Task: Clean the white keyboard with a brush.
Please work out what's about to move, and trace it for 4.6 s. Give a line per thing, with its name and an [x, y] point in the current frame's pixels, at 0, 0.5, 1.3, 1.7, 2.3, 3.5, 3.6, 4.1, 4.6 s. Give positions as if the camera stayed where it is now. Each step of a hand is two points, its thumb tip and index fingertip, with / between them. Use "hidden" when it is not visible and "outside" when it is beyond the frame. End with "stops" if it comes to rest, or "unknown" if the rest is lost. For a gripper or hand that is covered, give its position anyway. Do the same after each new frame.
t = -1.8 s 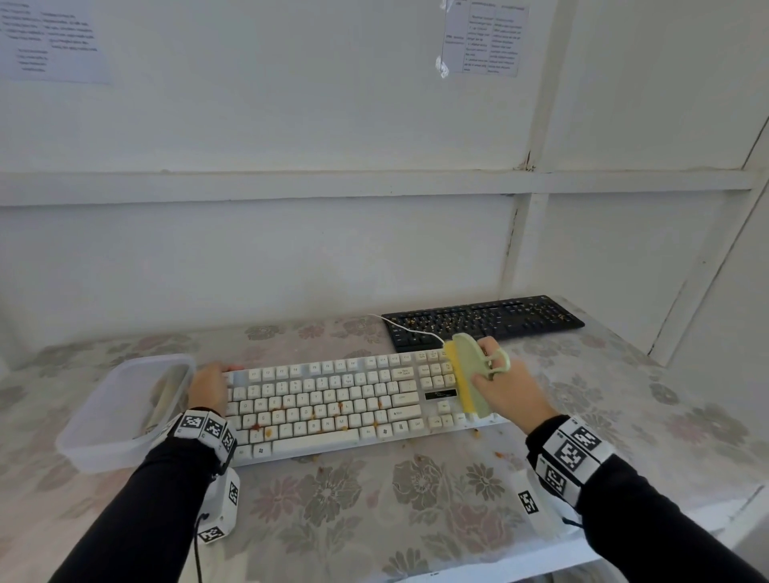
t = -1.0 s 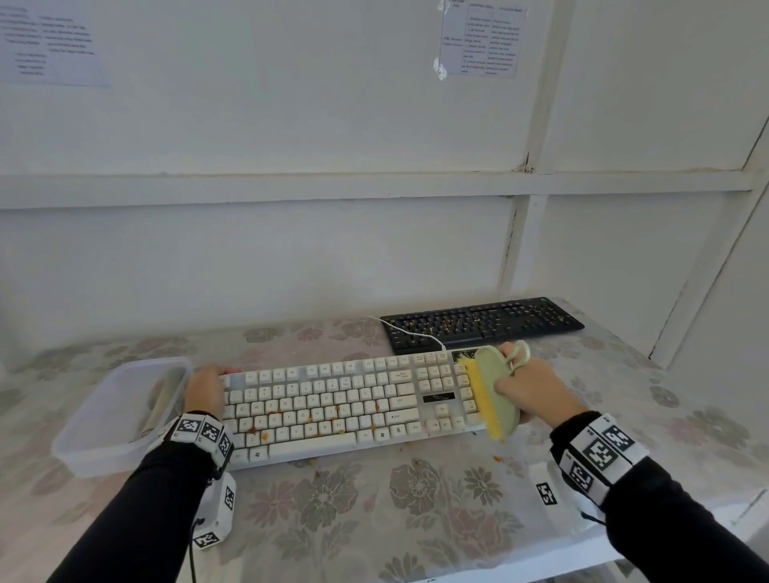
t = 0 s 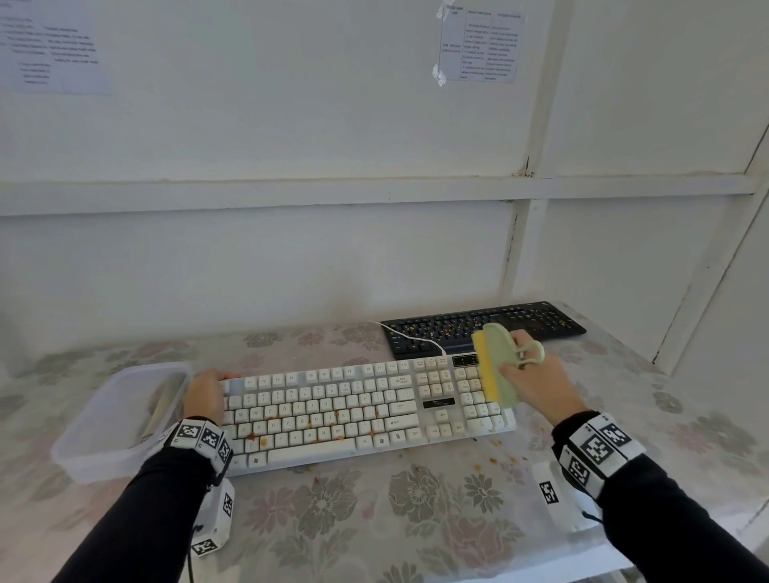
green brush with yellow bristles: [496, 363] [504, 349] [502, 388] [496, 379] [494, 394] [474, 399] [466, 403] [497, 384] [493, 389]
right hand: [507, 367]/[502, 348] [515, 355]/[508, 336] [513, 393]/[506, 376] [506, 383]/[500, 361] [505, 399]/[497, 375] [486, 405]/[477, 385] [480, 405]/[471, 386] [507, 390]/[499, 370] [504, 396]/[496, 377]

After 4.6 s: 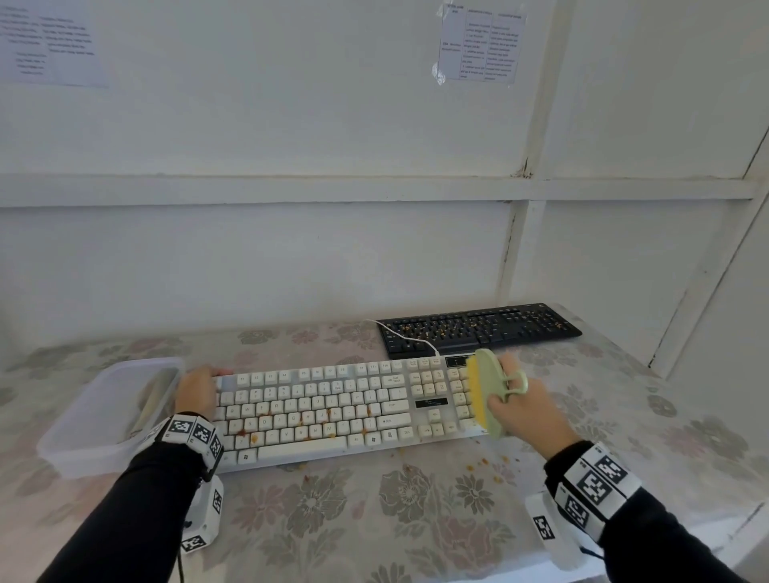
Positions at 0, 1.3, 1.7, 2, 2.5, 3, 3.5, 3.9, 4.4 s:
green brush with yellow bristles: [487, 389] [505, 387] [516, 390] [510, 379] [510, 395] [501, 393] [488, 398] [474, 402] [474, 397]
left hand: [212, 372]/[239, 376] [223, 387]/[236, 397] [219, 385]/[222, 397] [210, 388]/[225, 404] [210, 372]/[221, 385] [212, 369]/[232, 374] [208, 372]/[223, 378] [211, 372]/[226, 380] [210, 377]/[227, 386]
right hand: [498, 397]/[490, 377] [516, 392]/[512, 379] [525, 393]/[525, 388] [521, 378]/[522, 375] [516, 374]/[520, 372] [505, 368]/[509, 380] [489, 366]/[493, 381] [481, 381]/[483, 389] [480, 379]/[462, 354]

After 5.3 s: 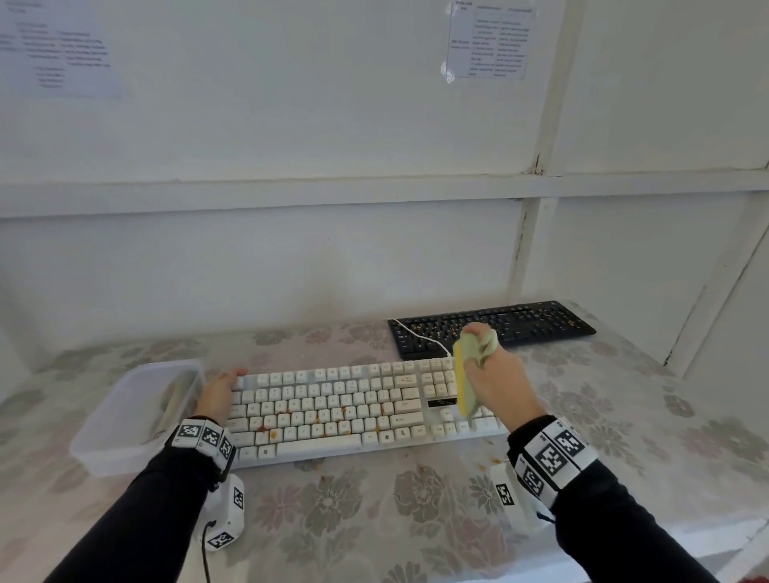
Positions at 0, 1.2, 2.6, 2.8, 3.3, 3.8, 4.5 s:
green brush with yellow bristles: [467, 373] [439, 385] [455, 410] [460, 375] [476, 417] [468, 398] [506, 410]
right hand: [473, 358]/[460, 330] [445, 376]/[432, 354] [463, 397]/[444, 377] [467, 366]/[453, 338] [482, 395]/[456, 372] [481, 386]/[455, 358] [514, 388]/[489, 364]

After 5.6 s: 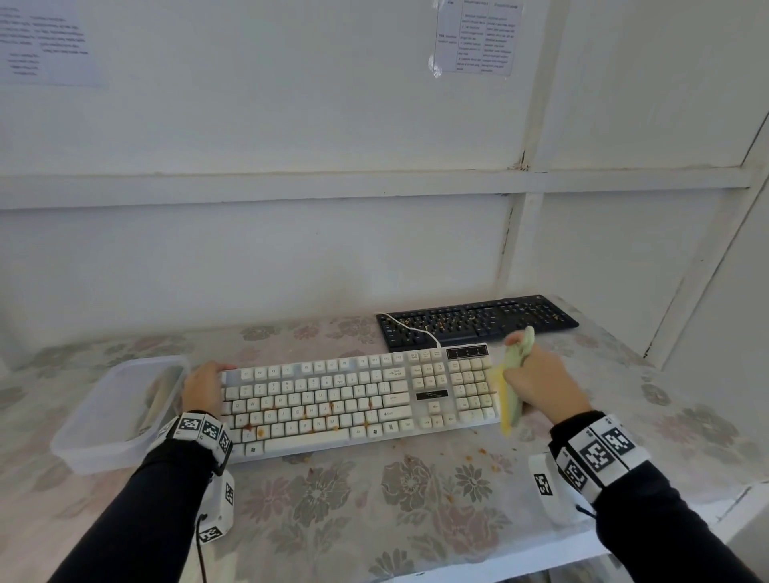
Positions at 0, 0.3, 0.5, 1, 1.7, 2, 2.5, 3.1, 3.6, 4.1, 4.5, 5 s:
green brush with yellow bristles: [511, 385] [395, 350] [371, 375] [361, 366] [355, 391] [344, 365] [339, 383] [331, 371] [354, 364] [353, 361] [354, 388] [367, 390]
right hand: [511, 370]/[498, 342] [399, 355]/[394, 319] [379, 376]/[364, 345] [361, 371]/[357, 342] [363, 385]/[342, 359] [339, 366]/[336, 338] [347, 373]/[328, 351] [341, 377]/[323, 351] [362, 372]/[351, 345] [360, 370]/[350, 342] [362, 377]/[341, 354] [367, 372]/[349, 353]

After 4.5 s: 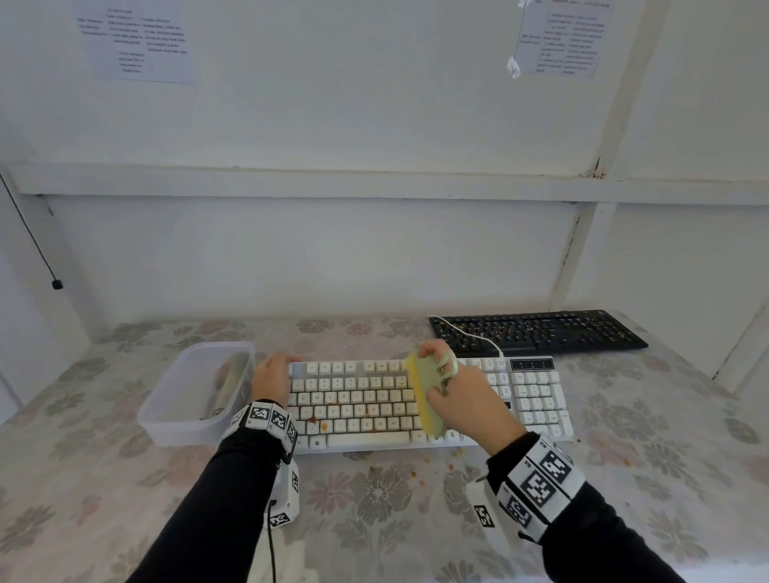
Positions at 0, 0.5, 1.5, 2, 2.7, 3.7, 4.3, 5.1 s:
green brush with yellow bristles: [427, 392] [439, 395] [374, 401] [367, 392] [400, 392] [429, 397] [439, 388] [457, 380]
right hand: [434, 382]/[415, 356] [439, 377]/[422, 356] [378, 393]/[361, 367] [372, 392]/[355, 366] [401, 382]/[383, 360] [430, 377]/[412, 358] [448, 373]/[449, 388] [469, 382]/[467, 386]

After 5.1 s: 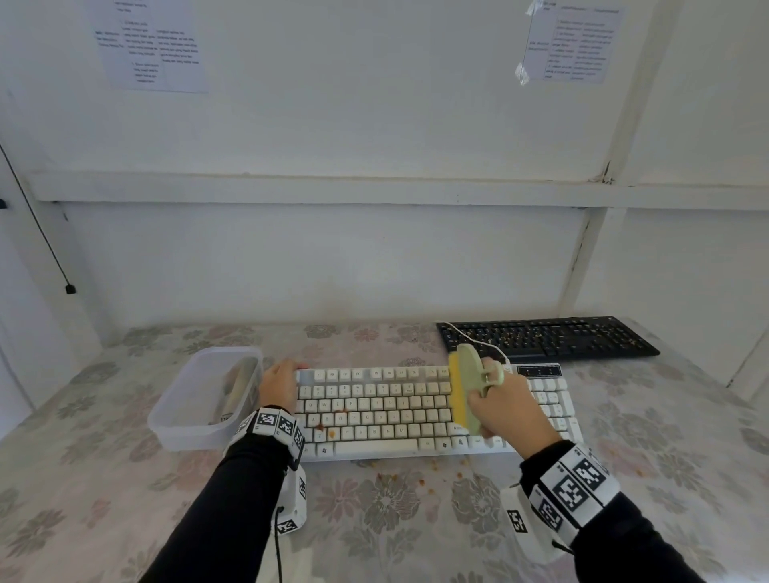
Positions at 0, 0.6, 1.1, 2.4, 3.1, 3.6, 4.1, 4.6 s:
green brush with yellow bristles: [466, 387] [489, 401] [515, 404] [527, 401] [531, 410] [518, 393] [350, 401] [325, 377]
right hand: [478, 390]/[476, 393] [508, 401]/[506, 405] [530, 401]/[527, 412] [534, 405]/[532, 394] [546, 424]/[541, 414] [524, 400]/[519, 389] [358, 391]/[339, 351] [333, 376]/[320, 333]

